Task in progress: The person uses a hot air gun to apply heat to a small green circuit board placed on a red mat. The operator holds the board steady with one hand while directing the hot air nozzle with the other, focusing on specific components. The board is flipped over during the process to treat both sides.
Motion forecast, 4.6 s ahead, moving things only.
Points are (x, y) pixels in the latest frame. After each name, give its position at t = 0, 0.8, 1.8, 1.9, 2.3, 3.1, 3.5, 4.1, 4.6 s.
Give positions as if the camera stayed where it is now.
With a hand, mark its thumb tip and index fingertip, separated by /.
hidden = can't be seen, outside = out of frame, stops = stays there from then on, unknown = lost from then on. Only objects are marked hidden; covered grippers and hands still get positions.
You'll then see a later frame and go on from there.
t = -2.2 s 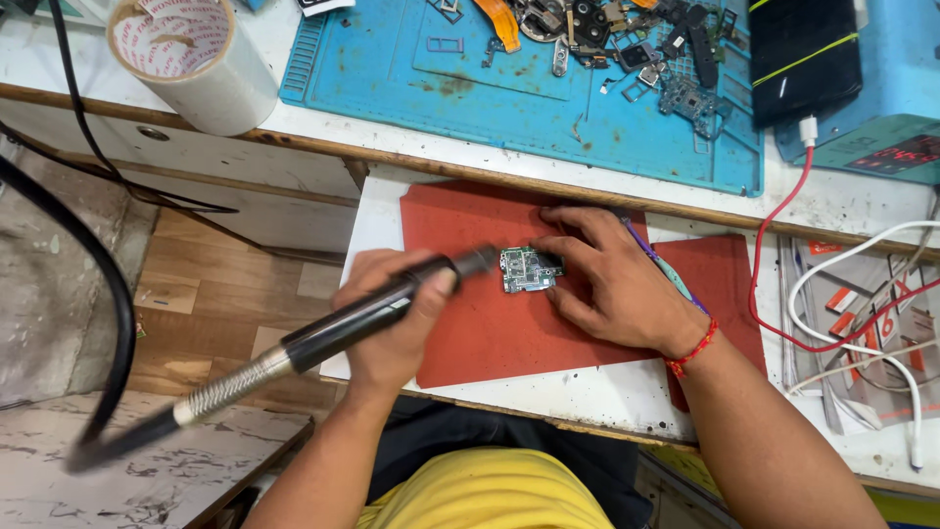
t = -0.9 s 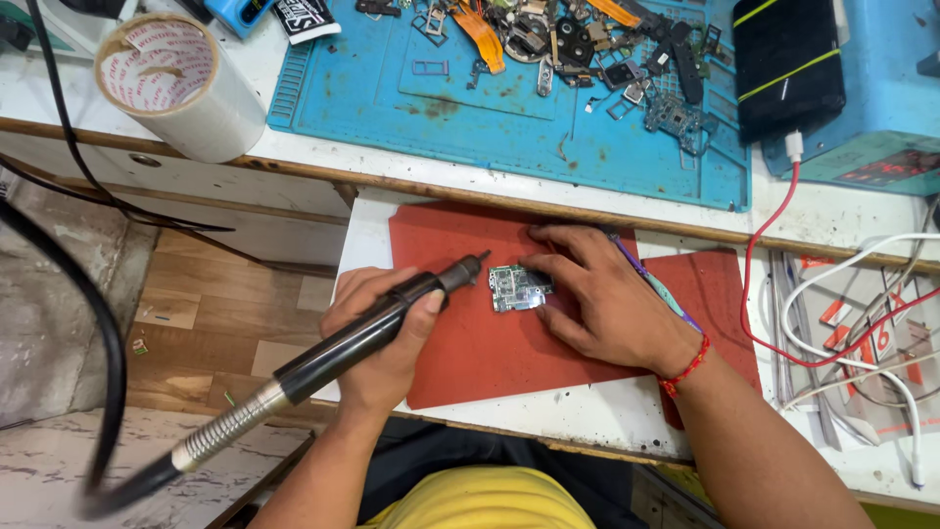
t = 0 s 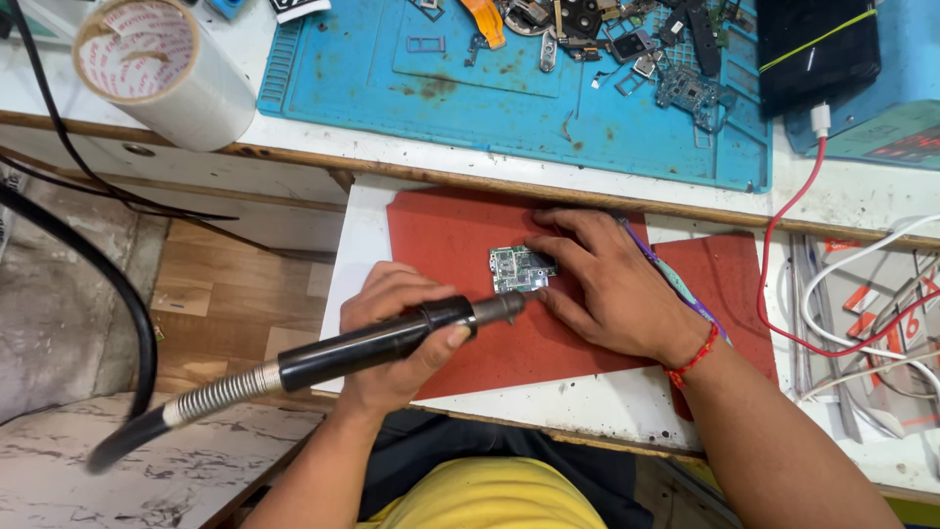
black hot air gun: (379, 342) (379, 335) (378, 333) (349, 318) (387, 337) (392, 339) (361, 321) (389, 336) (390, 330)
left hand: (468, 330)/(455, 296) (468, 319)/(446, 281) (465, 319)/(447, 281) (428, 282)/(414, 262) (478, 336)/(459, 288) (483, 337)/(456, 284) (446, 295)/(419, 258) (480, 336)/(457, 285) (481, 328)/(458, 282)
right hand: (547, 298)/(531, 239) (549, 292)/(530, 238) (543, 290)/(529, 233) (541, 291)/(529, 236) (541, 295)/(527, 236) (540, 286)/(531, 239) (539, 282)/(533, 239) stops

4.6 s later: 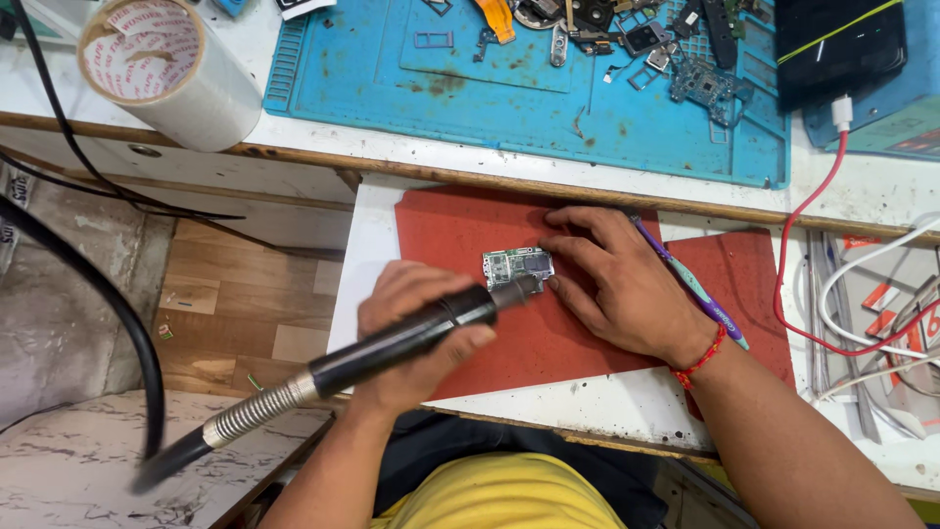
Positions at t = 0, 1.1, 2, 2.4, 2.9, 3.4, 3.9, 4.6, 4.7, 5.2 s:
black hot air gun: (404, 338) (402, 335) (380, 332) (369, 327) (369, 326) (369, 326) (373, 330) (409, 347) (385, 329) (390, 328)
left hand: (496, 335)/(472, 288) (489, 323)/(464, 283) (462, 310)/(443, 275) (448, 291)/(428, 266) (446, 292)/(429, 270) (443, 291)/(428, 270) (454, 295)/(433, 272) (497, 350)/(471, 293) (469, 303)/(443, 267) (472, 300)/(443, 263)

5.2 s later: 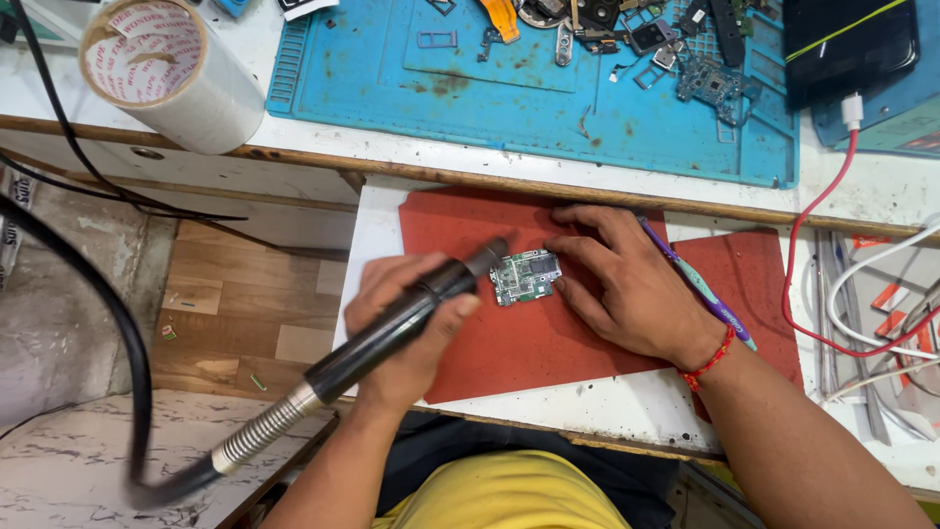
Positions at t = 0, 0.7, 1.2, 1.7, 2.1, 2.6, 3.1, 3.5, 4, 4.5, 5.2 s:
black hot air gun: (392, 329) (409, 339) (412, 342) (408, 342) (389, 332) (394, 338) (397, 338) (375, 327) (372, 324) (370, 326) (395, 340)
left hand: (474, 301)/(445, 263) (499, 332)/(473, 285) (503, 339)/(476, 291) (497, 337)/(472, 289) (472, 315)/(456, 283) (479, 329)/(465, 288) (478, 330)/(462, 288) (453, 290)/(432, 264) (446, 287)/(429, 263) (444, 290)/(431, 264) (476, 318)/(460, 286)
right hand: (559, 284)/(550, 242) (561, 283)/(548, 241) (562, 280)/(549, 239) (562, 282)/(550, 239) (553, 303)/(544, 233) (563, 292)/(544, 238) stops

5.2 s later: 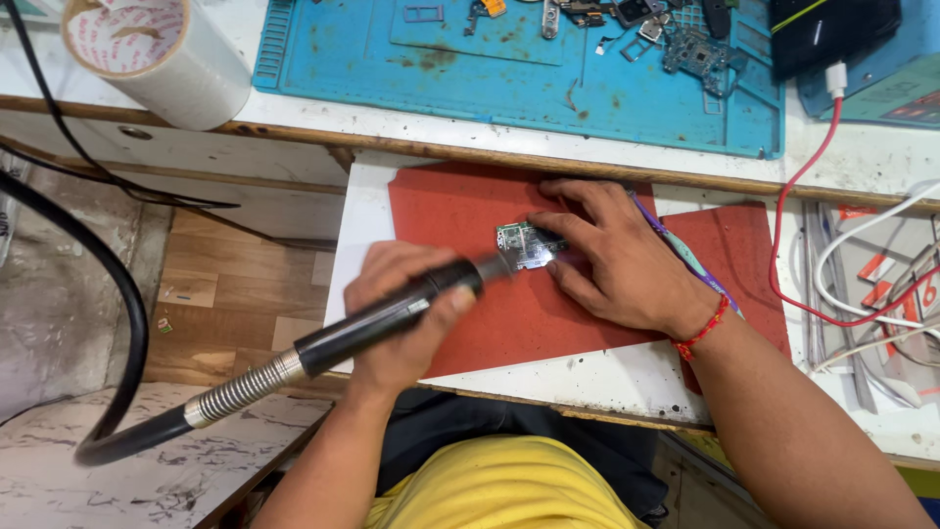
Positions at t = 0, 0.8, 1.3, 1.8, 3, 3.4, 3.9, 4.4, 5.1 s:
black hot air gun: (389, 316) (371, 299) (379, 302) (378, 302) (391, 311) (386, 311) (374, 303) (375, 299) (396, 311)
small green circuit board: (529, 245) (527, 246) (513, 257) (514, 260) (520, 244) (520, 250) stops
left hand: (470, 294)/(454, 263) (445, 267)/(426, 242) (459, 273)/(434, 239) (456, 274)/(430, 243) (475, 291)/(454, 256) (471, 297)/(447, 250) (450, 272)/(426, 236) (451, 268)/(427, 235) (483, 293)/(462, 262)

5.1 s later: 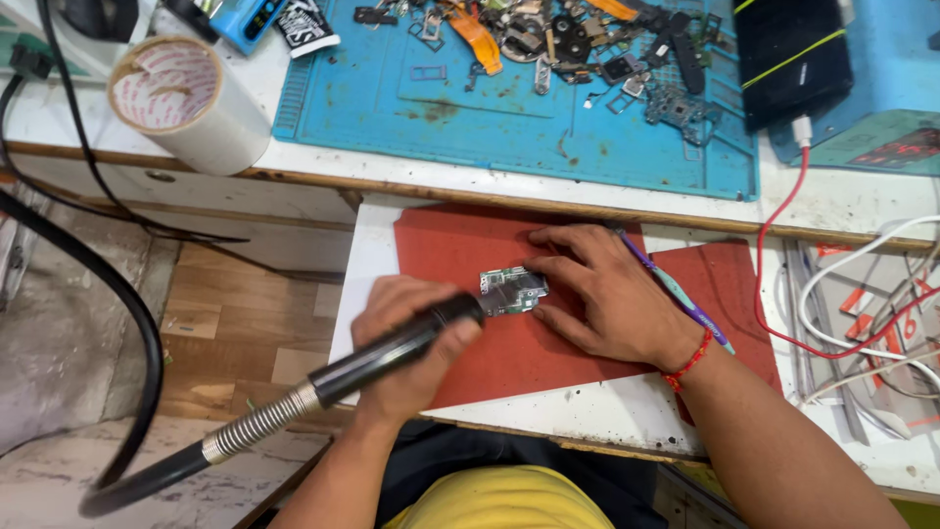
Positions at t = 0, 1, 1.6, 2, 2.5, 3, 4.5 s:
black hot air gun: (397, 348) (401, 355) (382, 336) (397, 352) (405, 354) (406, 352) (375, 336)
left hand: (479, 330)/(458, 300) (484, 347)/(466, 306) (458, 309)/(436, 283) (482, 347)/(462, 302) (490, 354)/(468, 305) (490, 351)/(468, 305) (447, 307)/(432, 281)

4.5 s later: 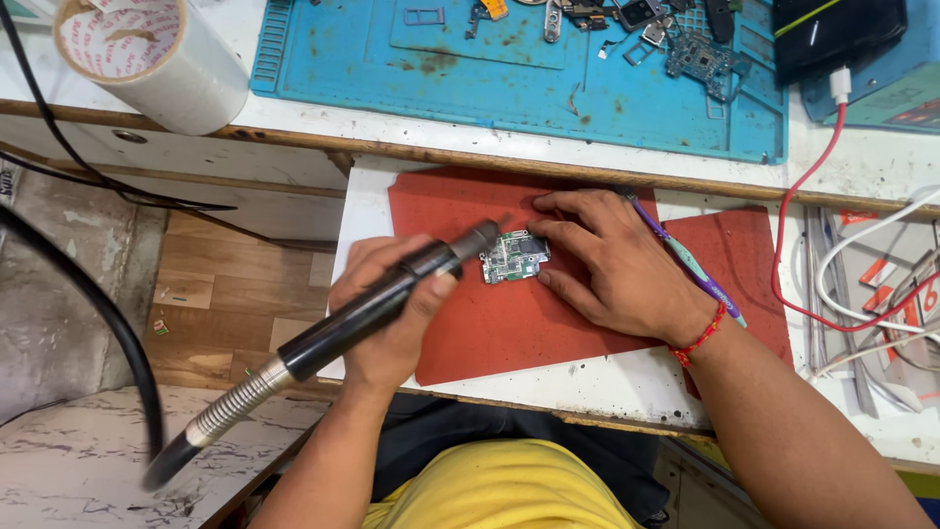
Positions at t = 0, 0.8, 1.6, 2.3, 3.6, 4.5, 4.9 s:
black hot air gun: (372, 309) (375, 311) (372, 316) (369, 312) (388, 326) (363, 311) (396, 326)
small green circuit board: (514, 256) (513, 257) (527, 244) (531, 245) (528, 246) (530, 246) (513, 260)
left hand: (449, 280)/(433, 251) (455, 281)/(436, 251) (450, 286)/(434, 259) (446, 284)/(433, 260) (474, 306)/(457, 275) (440, 275)/(420, 251) (481, 306)/(457, 266)
right hand: (548, 277)/(533, 227) (552, 265)/(539, 224) (568, 257)/(542, 213) (546, 274)/(534, 217) (544, 276)/(532, 219) (562, 258)/(551, 210) (548, 270)/(533, 227)

